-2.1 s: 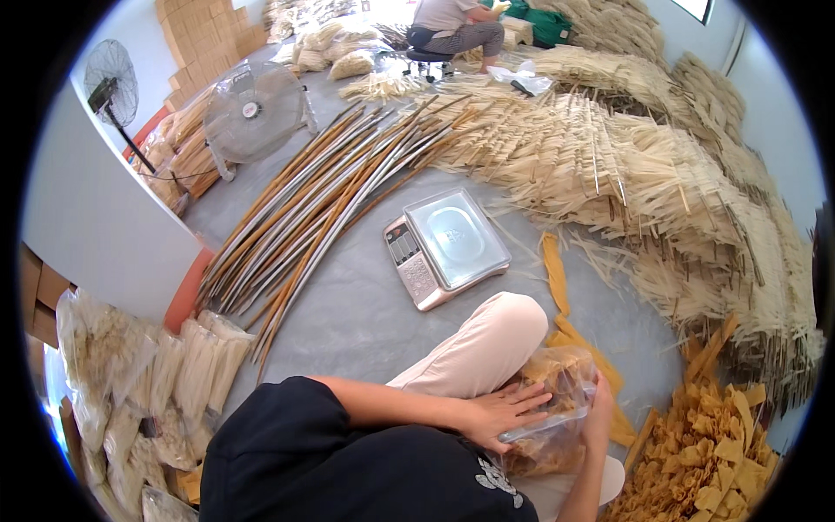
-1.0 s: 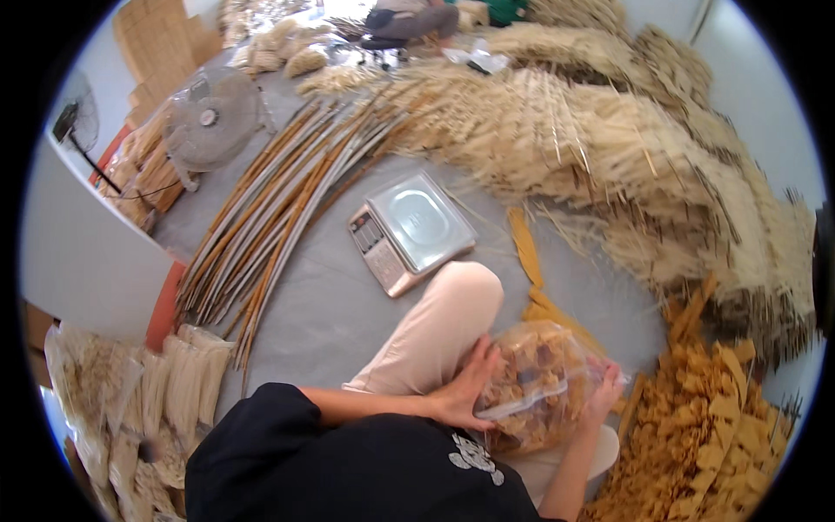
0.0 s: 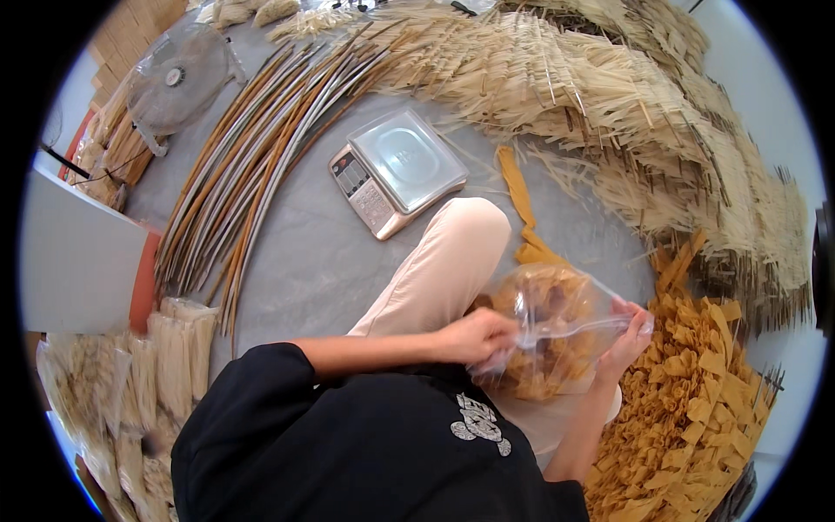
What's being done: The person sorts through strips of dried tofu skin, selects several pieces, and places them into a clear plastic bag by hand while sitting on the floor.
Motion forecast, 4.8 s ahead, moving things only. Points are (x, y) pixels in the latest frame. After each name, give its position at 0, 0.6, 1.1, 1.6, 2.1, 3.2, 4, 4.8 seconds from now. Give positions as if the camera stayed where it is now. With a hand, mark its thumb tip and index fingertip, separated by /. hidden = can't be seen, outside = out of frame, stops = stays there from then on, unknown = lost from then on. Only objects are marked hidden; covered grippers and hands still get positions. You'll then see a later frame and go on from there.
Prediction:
filled clear bag of tofu skin: (548, 333) (744, 268) (356, 92) (221, 255) (217, 263) (425, 314) stops
long folded tofu skin strip: hidden (517, 319) (517, 319) (517, 319) (517, 319) (517, 319) (520, 275) (571, 247)
left hand: (510, 342)/(508, 349) outside outside (173, 248)/(172, 247) (203, 236)/(197, 236) (598, 172)/(608, 122) (592, 228)/(592, 182) (583, 220)/(584, 217)
right hand: (644, 313)/(630, 307) (734, 274)/(761, 274) (652, 341)/(663, 330) (619, 315)/(624, 303) (592, 385)/(594, 380) (595, 318)/(600, 302) (529, 320)/(534, 313) (561, 313)/(578, 304)

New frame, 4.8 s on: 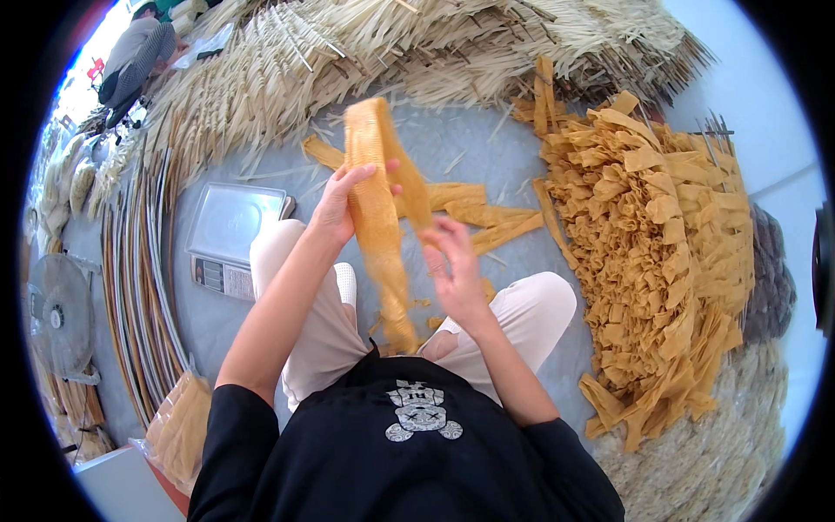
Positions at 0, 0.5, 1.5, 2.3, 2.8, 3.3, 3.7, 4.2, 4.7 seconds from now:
long folded tofu skin strip: (374, 196) (382, 175) (391, 183) (398, 190) (395, 186) (402, 194) (401, 188) (404, 221) (391, 237)
left hand: (368, 161)/(379, 152) (387, 169)/(395, 149) (434, 247)/(433, 238) (427, 263)/(431, 254) (424, 256)/(426, 246) (427, 258)/(427, 250) (423, 251)/(423, 242) (324, 188)/(319, 182) (362, 180)/(357, 171)
right hand: (423, 255)/(433, 233) (435, 228)/(441, 214) (450, 251)/(452, 238) (437, 263)/(442, 263) (436, 257)/(442, 248) (447, 267)/(447, 262) (484, 255)/(484, 250) (452, 271)/(454, 258) (562, 335)/(581, 321)

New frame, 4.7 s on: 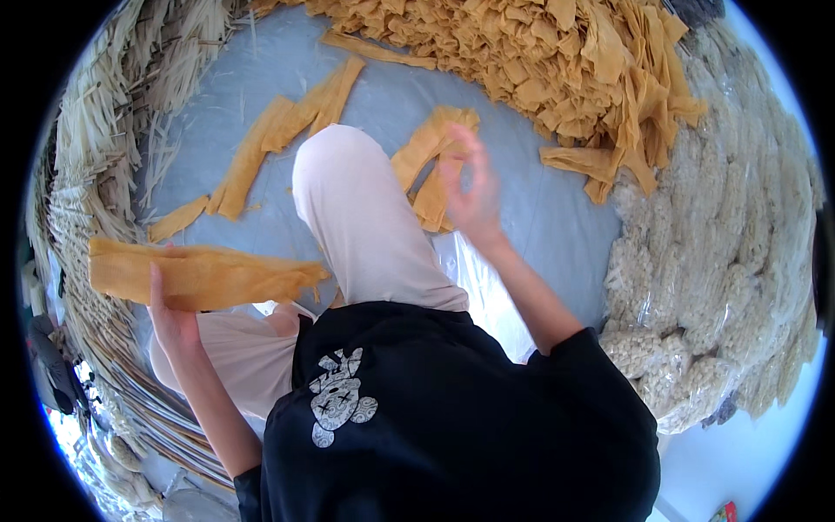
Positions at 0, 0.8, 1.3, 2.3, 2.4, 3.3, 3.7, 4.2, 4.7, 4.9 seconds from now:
long folded tofu skin strip: (202, 277) (213, 270) (231, 252) (280, 176) stops
clear plastic zip bag: (485, 290) (490, 275) (501, 281) (518, 270) (512, 280) (515, 247) (538, 118) (257, 191) (239, 277) (275, 197)
left hand: (153, 267)/(156, 252) (161, 252)/(166, 241) (174, 241)/(183, 235) (220, 189)/(227, 181) (218, 193)/(224, 183) (212, 192)/(222, 172) (315, 176)/(343, 151) (229, 203)/(322, 147) (213, 266)/(257, 229) (255, 263)/(273, 252)
right hand: (447, 163)/(455, 129) (440, 283)/(475, 254) (497, 263)/(503, 271) (513, 273)/(522, 282) (514, 282)/(526, 288) (549, 229)/(540, 217) (647, 135)/(569, 50) (204, 278)/(184, 265) (377, 157)/(363, 144) (379, 41)/(362, 27)

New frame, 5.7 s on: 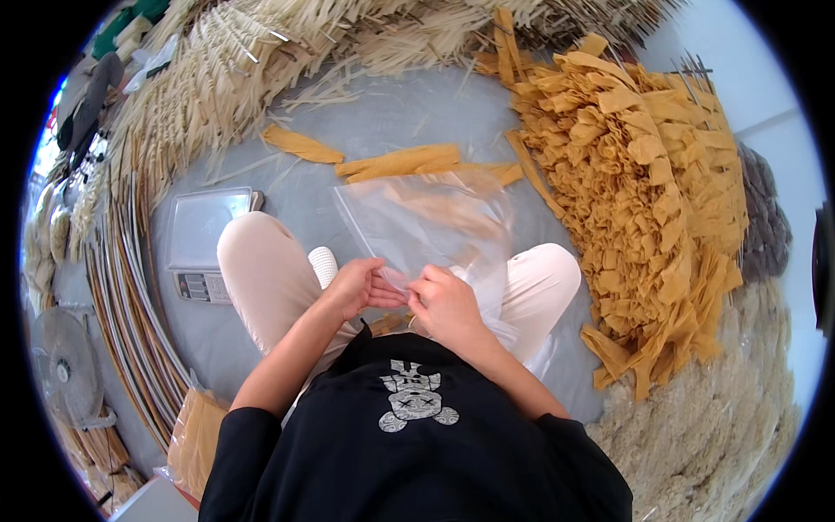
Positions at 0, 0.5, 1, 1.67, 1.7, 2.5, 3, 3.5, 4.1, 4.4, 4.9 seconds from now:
long folded tofu skin strip: (432, 206) (432, 206) (432, 206) (432, 206) (432, 206) (432, 206) (432, 206) (460, 193) (497, 163) (477, 178) (486, 126)
V-shaped folded tofu skin strip: (493, 174) (493, 174) (493, 174) (493, 174) (493, 174) (493, 174) (493, 174) (493, 174) (493, 174) (458, 174) (468, 137)
clear plastic zip bag: (437, 235) (435, 225) (449, 207) (449, 203) (449, 204) (453, 172) (352, 95) (271, 94) (278, 118) stops
left hand: (378, 254)/(396, 277) (415, 262)/(425, 272) (420, 264)/(430, 275) (426, 263)/(426, 269) (425, 261)/(424, 267) (326, 135)/(343, 133) (252, 87)/(276, 85) (174, 129)/(195, 115) (177, 132)/(196, 123) (178, 134)/(198, 125) (191, 130)/(206, 120)
right hand: (412, 296)/(414, 292) (424, 277)/(429, 276) (424, 273)/(430, 281) (434, 276)/(440, 281) (439, 274)/(444, 279) (563, 199)/(565, 206) (493, 283)/(495, 280) (451, 225)/(456, 208) (486, 187)/(489, 185) (475, 189)/(475, 193) (486, 180)/(492, 171)

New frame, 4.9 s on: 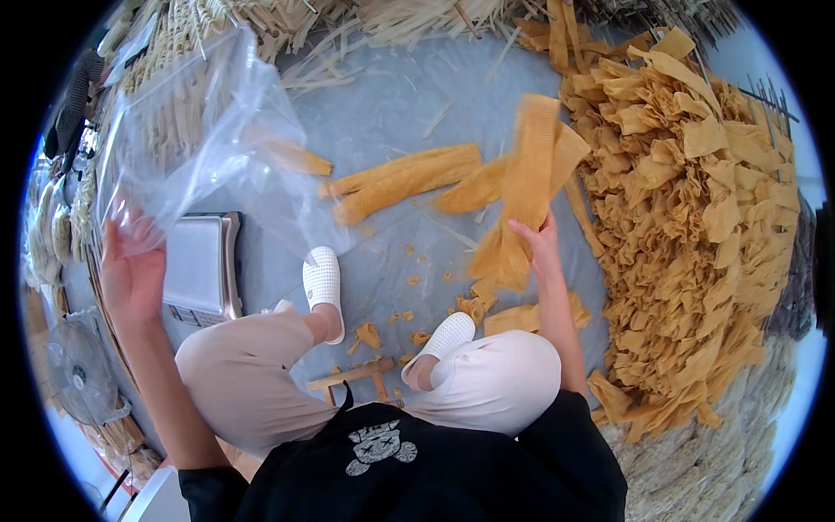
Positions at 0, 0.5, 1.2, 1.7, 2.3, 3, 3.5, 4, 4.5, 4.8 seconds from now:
long folded tofu skin strip: (524, 196) hidden outside outside (257, 474) (274, 472) (282, 475) (303, 326) (347, 286) (345, 266)
V-shaped folded tofu skin strip: (496, 180) (683, 155) (447, 381) (430, 347) (401, 370) (397, 367) (402, 387) (333, 309) (359, 289) (367, 264)
long folded tofu skin strip: (404, 179) (404, 179) (404, 179) (404, 179) (404, 179) (404, 179) (404, 179) (404, 179) (406, 183) (415, 204)
clear plastic zip bag: (215, 150) (257, 144) (269, 191) (261, 263) (297, 289) (328, 317) (332, 334) (303, 311) (294, 284) (298, 258)
left hand: (109, 224)/(126, 197) (148, 179)/(168, 148) (136, 183)/(162, 157) (383, 328)/(407, 296) (440, 357)/(438, 328) (392, 346)/(392, 325) (415, 412)/(424, 399) (211, 213)/(251, 222) (156, 239)/(193, 244) (160, 217)/(196, 217)
right hand: (515, 219)/(525, 201) (561, 227)/(594, 172) (379, 360)/(368, 263) (383, 310)/(383, 262) (345, 323)/(349, 267) (361, 329)/(360, 293) (363, 337)/(356, 311) (439, 194)/(428, 169) (392, 178)/(391, 157) (401, 205)/(394, 185)

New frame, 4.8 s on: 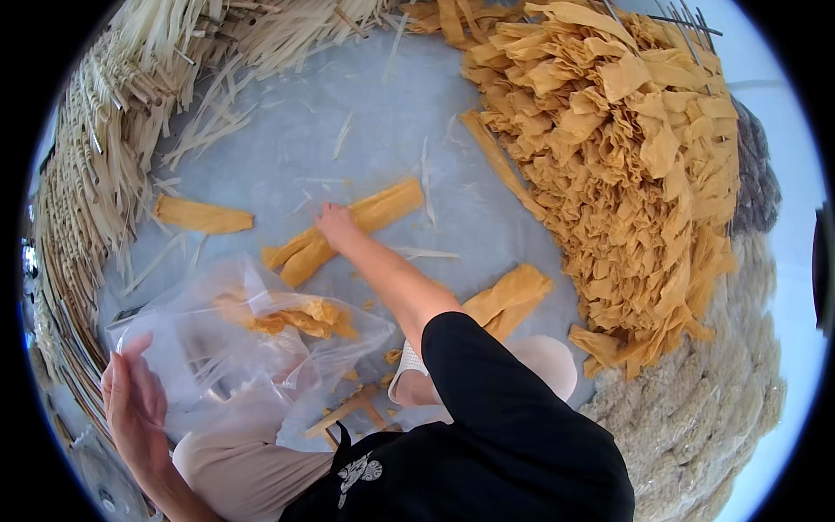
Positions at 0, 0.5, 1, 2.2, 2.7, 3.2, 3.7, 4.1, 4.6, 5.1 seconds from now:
long folded tofu skin strip: (298, 317) (299, 292) hidden (284, 201) (284, 208) (292, 216) (334, 272) (343, 357) (340, 353) (321, 344)
V-shaped folded tofu skin strip: (314, 318) (318, 287) hidden (300, 195) (298, 200) (307, 205) (352, 267) (359, 361) (358, 357) (340, 347)
long folded tofu skin strip: (346, 228) (488, 78) (305, 204) (294, 176) (288, 181) (295, 187) (336, 246) (322, 338) (320, 333) (298, 325)
clear plastic zip bag: (248, 342) (280, 299) (309, 268) (259, 204) (257, 214) (263, 219) (301, 284) (321, 371) (327, 361) (306, 349)
metal rod draped with tofu skin: (646, 111) (646, 111) (646, 111) (646, 111) (651, 147) (662, 157) (660, 172) (565, 239) (516, 288) (503, 292)
left hand: (112, 352)/(142, 339) (137, 282)/(169, 251) (167, 203)/(200, 180) (124, 204)/(142, 195) (123, 219)/(141, 207) (131, 224)/(151, 211) (212, 265)/(230, 259) (257, 344)/(256, 348) (251, 343)/(251, 351) (218, 330)/(212, 337)
right hand: (332, 233)/(320, 216) (434, 126)/(448, 96) (307, 311)/(308, 264) (655, 281)/(679, 290) (640, 195)/(673, 194) (645, 224)/(671, 214) (600, 308)/(633, 295) (545, 345)/(580, 330) (529, 330)/(546, 307) (455, 301)/(451, 279)

